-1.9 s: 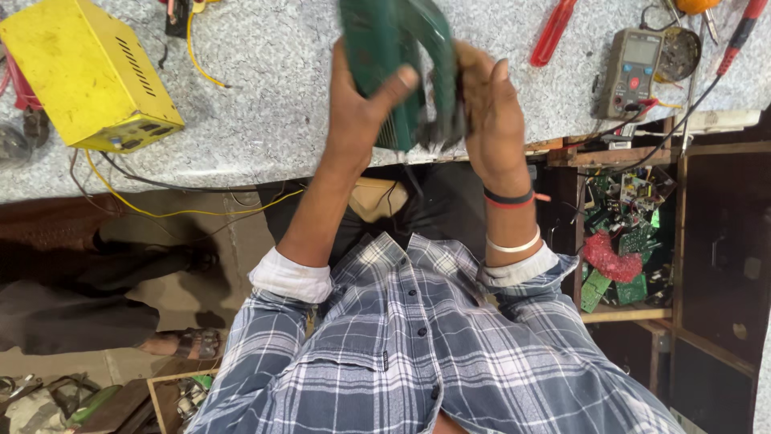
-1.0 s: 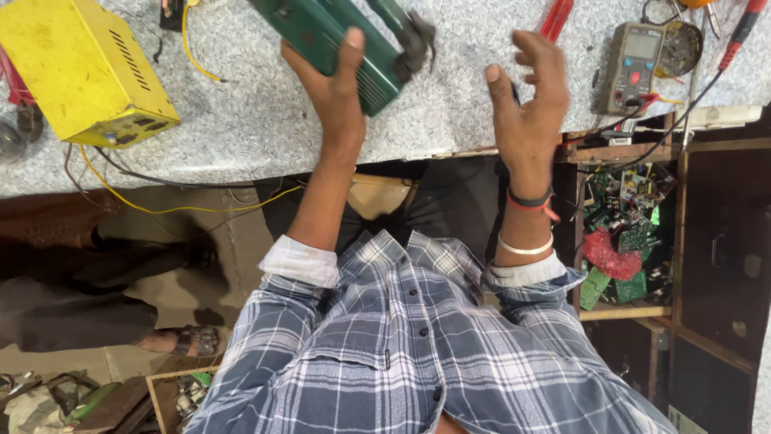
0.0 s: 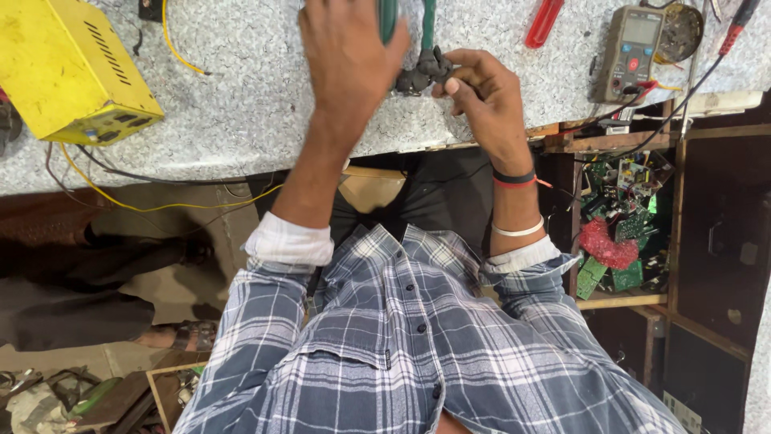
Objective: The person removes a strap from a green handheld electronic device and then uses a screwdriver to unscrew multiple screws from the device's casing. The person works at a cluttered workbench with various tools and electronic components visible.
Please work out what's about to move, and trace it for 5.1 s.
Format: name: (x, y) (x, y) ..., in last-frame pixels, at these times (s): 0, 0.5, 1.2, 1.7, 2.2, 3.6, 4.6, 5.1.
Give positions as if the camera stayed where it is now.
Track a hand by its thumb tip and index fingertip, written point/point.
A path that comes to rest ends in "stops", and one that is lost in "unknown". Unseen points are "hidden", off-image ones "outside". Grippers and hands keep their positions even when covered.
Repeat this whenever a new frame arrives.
green handheld torch: (395, 27) (359, 20) outside outside (359, 6) outside stops
dark grey strap: (424, 72) (407, 58) (395, 66) (385, 60) (378, 78) (370, 74) (354, 71) (371, 72)
left hand: (406, 14)/outside (424, 61)/(410, 41) (400, 49)/(375, 46) (385, 54)/(372, 41) (356, 29)/(345, 24) (369, 68)/(353, 54) (372, 56)/(354, 49) (372, 57)/(357, 52)
right hand: (450, 80)/(449, 56) (430, 62)/(437, 44) (403, 62)/(407, 48) (394, 75)/(403, 58) (391, 87)/(407, 73) (383, 77)/(386, 59) (383, 62)/(384, 42) (385, 64)/(389, 49)

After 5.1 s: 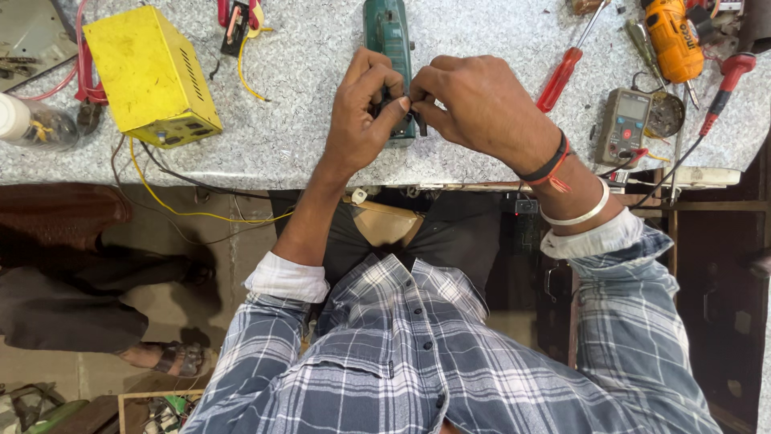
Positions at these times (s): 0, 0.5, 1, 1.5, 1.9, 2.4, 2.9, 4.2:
dark grey strap: (406, 115) (399, 116) (419, 121) (417, 122) (409, 116) (408, 120) (395, 112) (417, 126)
left hand: (407, 102)/(396, 97) (408, 101)/(394, 92) (411, 97)/(403, 93) (409, 95)/(402, 93) (406, 95)/(399, 93) (399, 96)/(398, 98) (399, 109)/(390, 92) (411, 125)/(415, 108)
right hand: (419, 109)/(424, 97) (413, 108)/(426, 91) (422, 112)/(428, 99) (415, 117)/(424, 107) (419, 118)/(419, 107) (478, 90)/(456, 76) (440, 119)/(435, 103) (429, 106)/(426, 107)

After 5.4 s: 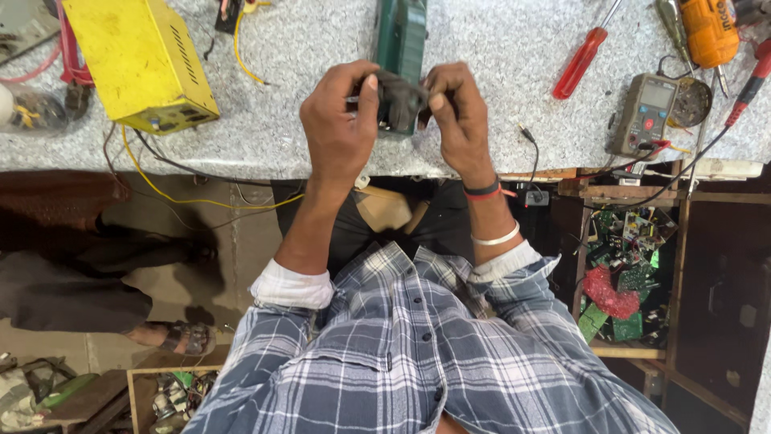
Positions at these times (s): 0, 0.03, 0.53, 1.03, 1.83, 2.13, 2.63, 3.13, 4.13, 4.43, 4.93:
green handheld torch: (401, 51) (401, 51) (401, 51) (401, 51) (401, 51) (401, 51) (401, 51) (401, 51) (401, 51) (372, 85) (353, 87)
dark grey strap: (399, 100) (399, 101) (402, 107) (406, 105) (459, 63) (399, 128) (373, 122) (450, 87) (433, 75) (394, 124) (446, 131)
left hand: (380, 79)/(381, 68) (378, 79)/(379, 68) (346, 59)/(349, 45) (386, 106)/(385, 87) (404, 134)/(382, 73) (404, 140)/(392, 123) (402, 115)/(392, 103) (374, 90)/(365, 49) (382, 84)/(376, 47) (384, 94)/(377, 80) (430, 143)/(430, 108)
right hand: (432, 96)/(430, 91) (433, 96)/(431, 91) (448, 113)/(452, 113) (423, 83)/(442, 64) (460, 75)/(465, 61) (420, 86)/(444, 73) (438, 102)/(479, 52) (459, 93)/(469, 69) (420, 101)/(420, 82) (414, 104)/(405, 81) (424, 128)/(442, 81)

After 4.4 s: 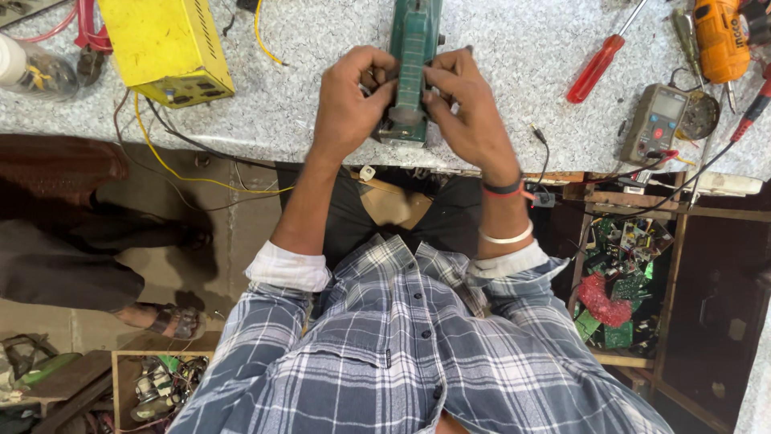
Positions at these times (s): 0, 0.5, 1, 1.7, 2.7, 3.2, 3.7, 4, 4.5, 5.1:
green handheld torch: (412, 58) (416, 42) (417, 68) (417, 67) (441, 64) (424, 42) (427, 34) (428, 32) (465, 7) (420, 51)
dark grey strap: (407, 116) (467, 119) (490, 69) (482, 74) (238, 110) (459, 145) (437, 174) (416, 169) (498, 171) (546, 73)
left hand: (399, 85)/(394, 70) (451, 130)/(455, 95) (418, 115)/(412, 83) (416, 110)/(408, 72) (153, 72)/(147, 54) (487, 165)/(475, 145) (438, 110)/(430, 71) (428, 100)/(414, 78) (401, 81)/(394, 83) (424, 102)/(412, 77)
right hand: (429, 96)/(422, 73) (440, 120)/(461, 74) (435, 84)/(433, 71) (448, 92)/(439, 78) (457, 98)/(493, 55) (446, 107)/(485, 63) (428, 130)/(451, 75) (412, 118)/(427, 87) (452, 128)/(446, 137) (461, 99)/(476, 70)

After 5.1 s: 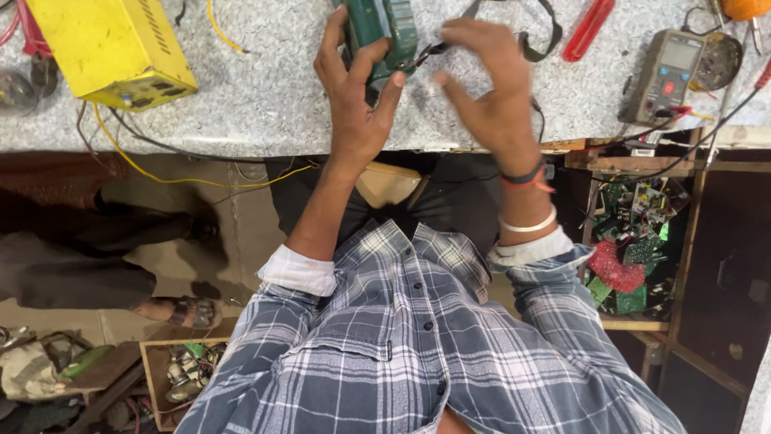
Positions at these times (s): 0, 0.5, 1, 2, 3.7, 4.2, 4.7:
green handheld torch: (379, 27) (386, 29) (388, 28) outside (418, 25) (408, 4) (414, 22)
dark grey strap: (530, 36) (487, 58) stops
translucent olive tester screwdriver: hidden hidden hidden hidden hidden (536, 6) (506, 73)
left hand: (404, 76)/(389, 49) (406, 74)/(395, 50) (404, 70)/(395, 41) (375, 73)/(370, 47) (350, 30)/(365, 26) (379, 50)/(361, 7) (388, 116)/(385, 85)
right hand: (443, 71)/(456, 37) (431, 78)/(424, 90) (419, 76)/(416, 97) unknown

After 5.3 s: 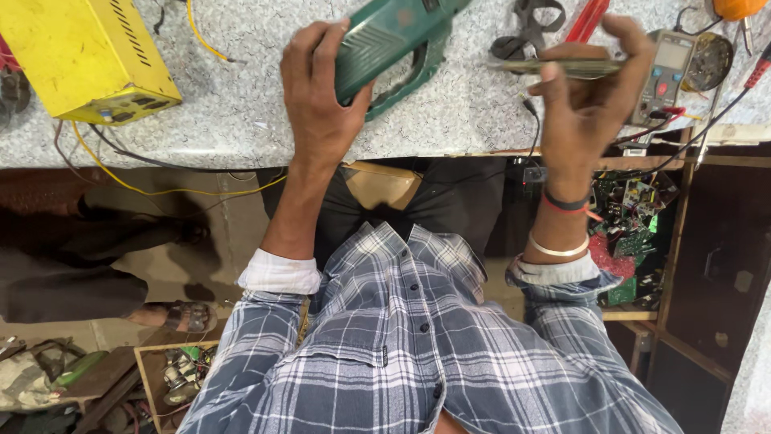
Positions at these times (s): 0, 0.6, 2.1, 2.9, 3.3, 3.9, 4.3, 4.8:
green handheld torch: (392, 42) (395, 44) (384, 39) (397, 23) (393, 22) (393, 20) (392, 21) (387, 24)
translucent olive tester screwdriver: (566, 68) (485, 85) (448, 74) (442, 66) (437, 66) (441, 68) (443, 66) (437, 63)
left hand: (374, 74)/(347, 24) (371, 75)/(344, 24) (437, 93)/(424, 55) (435, 83)/(436, 66) (432, 72)/(430, 68) stops
right hand: (544, 63)/(599, 34) (466, 80)/(495, 57) (448, 83)/(470, 78) (465, 92)/(475, 93) (458, 90)/(470, 86) (465, 92)/(471, 81) (447, 69)/(483, 75) (445, 81)/(487, 78)

